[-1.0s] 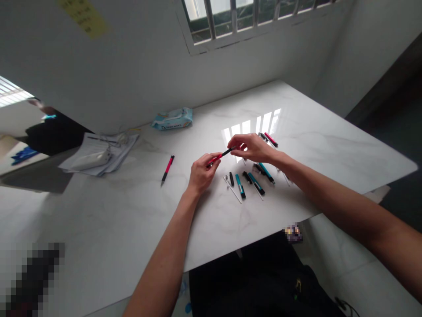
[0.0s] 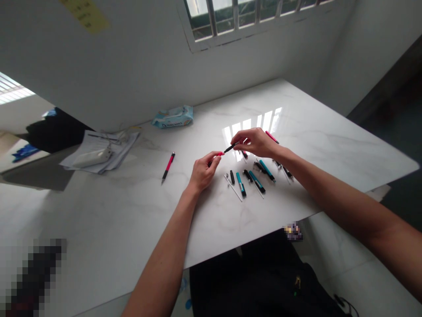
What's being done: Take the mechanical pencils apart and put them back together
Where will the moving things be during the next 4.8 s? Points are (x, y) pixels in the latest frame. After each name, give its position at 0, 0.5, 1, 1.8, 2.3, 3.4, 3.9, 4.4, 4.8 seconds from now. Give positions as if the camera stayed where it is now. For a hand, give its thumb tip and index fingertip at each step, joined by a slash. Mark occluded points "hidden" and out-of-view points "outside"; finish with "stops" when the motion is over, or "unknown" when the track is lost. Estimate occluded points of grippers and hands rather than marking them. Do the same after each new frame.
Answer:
right hand: (233, 148)/(232, 146) (228, 147)/(237, 155) (232, 149)/(235, 152) (231, 151)/(234, 151) (231, 150)/(235, 151) (228, 152)/(234, 155) stops

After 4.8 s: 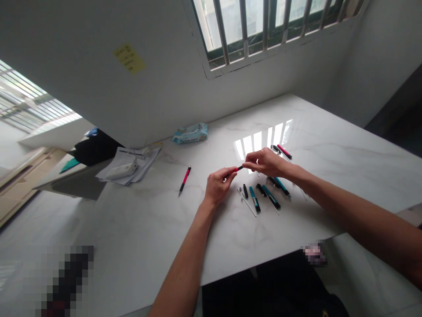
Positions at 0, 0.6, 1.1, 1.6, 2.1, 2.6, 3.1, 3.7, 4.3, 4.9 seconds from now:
red mechanical pencil with black grip: (235, 171) (188, 173) (182, 176) (187, 174) (187, 177) (187, 180) stops
black pencil grip section: hidden (248, 160) (248, 160) (249, 156) (250, 148) (229, 166) (231, 168) stops
left hand: (237, 173)/(239, 170) (191, 174)/(192, 173) (184, 178)/(187, 174) (188, 172)/(189, 169) (206, 167)/(207, 164) (233, 169)/(233, 166) (233, 170)/(234, 166) stops
right hand: (242, 166)/(247, 169) (253, 164)/(242, 154) (250, 159)/(244, 151) (249, 159)/(244, 152) (248, 153)/(245, 148) (235, 156)/(238, 156) (241, 153)/(241, 155) (236, 166)/(235, 164) (238, 168)/(238, 166) (239, 169)/(238, 169)

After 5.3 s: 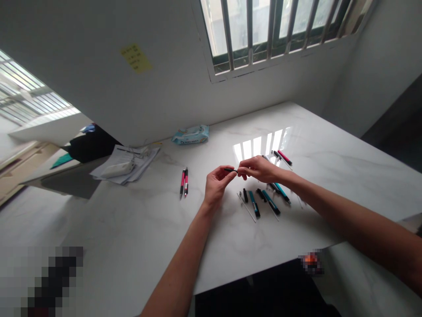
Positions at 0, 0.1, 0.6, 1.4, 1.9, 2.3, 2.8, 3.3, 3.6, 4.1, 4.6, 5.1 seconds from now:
red pencil barrel: hidden hidden (256, 167) (233, 173) (229, 173) (234, 173) (233, 174) (228, 172) (228, 170) (233, 173) (233, 175) (222, 172)
black pencil grip section: (230, 170) (230, 169) (227, 166) (224, 167) (226, 167) (234, 171) (232, 170) (226, 168) (228, 168) (233, 172) (238, 170) (246, 146)
thin white lead tube: hidden hidden hidden (257, 179) (257, 179) (257, 179) (257, 179) (251, 164) (247, 155) (245, 155) (237, 160) (231, 164)
left hand: (238, 173)/(234, 170) (235, 170)/(232, 168) (233, 169)/(231, 167) (233, 169)/(231, 169) (233, 169)/(231, 167) (239, 174)/(239, 172) (239, 173)/(238, 171) (233, 170)/(231, 168) (233, 171)/(232, 168) (239, 174)/(238, 171) (243, 175)/(241, 174) (226, 171)/(226, 169)
right hand: (236, 171)/(240, 178) (239, 169)/(242, 174) (259, 178)/(248, 160) (245, 179)/(236, 167) (248, 173)/(248, 175) (239, 163)/(240, 164) (250, 169)/(245, 169) (245, 168)/(244, 171) (245, 158)/(240, 155) (240, 156)/(238, 162) (234, 175)/(237, 172) (247, 148)/(243, 148)

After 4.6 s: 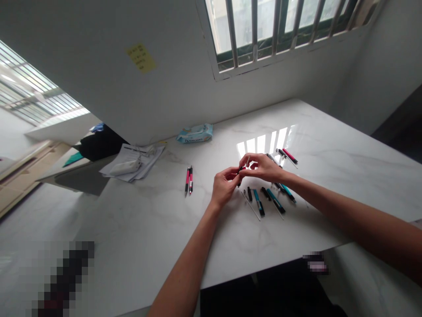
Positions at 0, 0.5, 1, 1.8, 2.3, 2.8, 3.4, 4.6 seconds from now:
red pencil barrel: (237, 173) (226, 169) (225, 171) (232, 175) stops
black pencil grip section: (243, 168) (250, 144) (250, 155) (242, 168) (245, 166) stops
left hand: (247, 173)/(245, 172) (231, 170)/(230, 167) (230, 170)/(231, 168) (240, 172)/(240, 171) stops
right hand: (238, 173)/(241, 170) (251, 146)/(247, 146) (250, 158)/(247, 156) (243, 167)/(246, 169) (248, 165)/(249, 164) (247, 166)/(249, 166) (249, 164)/(249, 166) (248, 161)/(252, 164)

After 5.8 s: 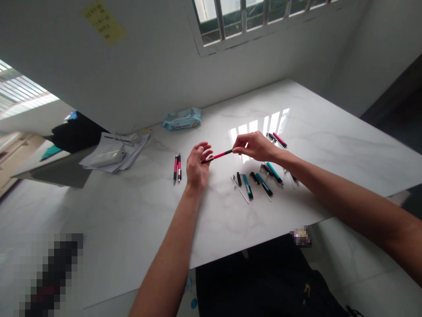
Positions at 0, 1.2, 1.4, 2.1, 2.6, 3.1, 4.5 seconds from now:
red pencil barrel: (216, 157) (250, 132) (251, 131) (227, 148) (218, 149) (225, 158) (225, 155)
black pencil grip section: (229, 152) (254, 121) (256, 119) (238, 137) (232, 146) (233, 151) (231, 147)
left hand: (204, 147)/(209, 146) (217, 154)/(213, 148) (227, 158)/(224, 150) (227, 155)/(223, 150) (208, 146)/(209, 154) (231, 159)/(231, 151) (227, 156)/(230, 158)
right hand: (232, 151)/(235, 153) (252, 113)/(255, 113) (252, 112)/(256, 113) (240, 130)/(244, 133) (234, 150)/(240, 146) (231, 148)/(236, 147) (234, 144)/(232, 133)

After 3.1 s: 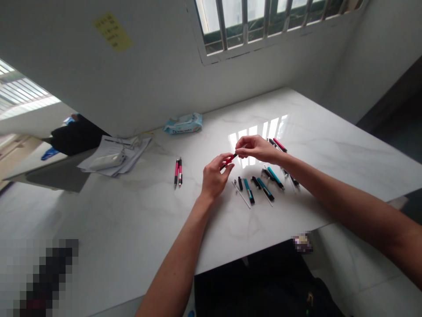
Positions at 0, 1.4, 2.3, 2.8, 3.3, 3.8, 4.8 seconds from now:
red pencil barrel: (228, 162) (228, 159) (228, 159) (226, 159) (222, 163) (217, 167) (220, 164)
black pencil grip section: (235, 155) (234, 152) (236, 148) (241, 136) (254, 129) (249, 158) (248, 137)
left hand: (233, 163)/(233, 156) (230, 160)/(232, 162) (230, 159)/(231, 163) (228, 160)/(228, 167) unknown
right hand: (234, 152)/(238, 151) (237, 148)/(235, 138) (234, 154)/(231, 148) (237, 140)/(237, 140) (249, 130)/(250, 130) (246, 173)/(245, 172) (233, 147)/(238, 150)

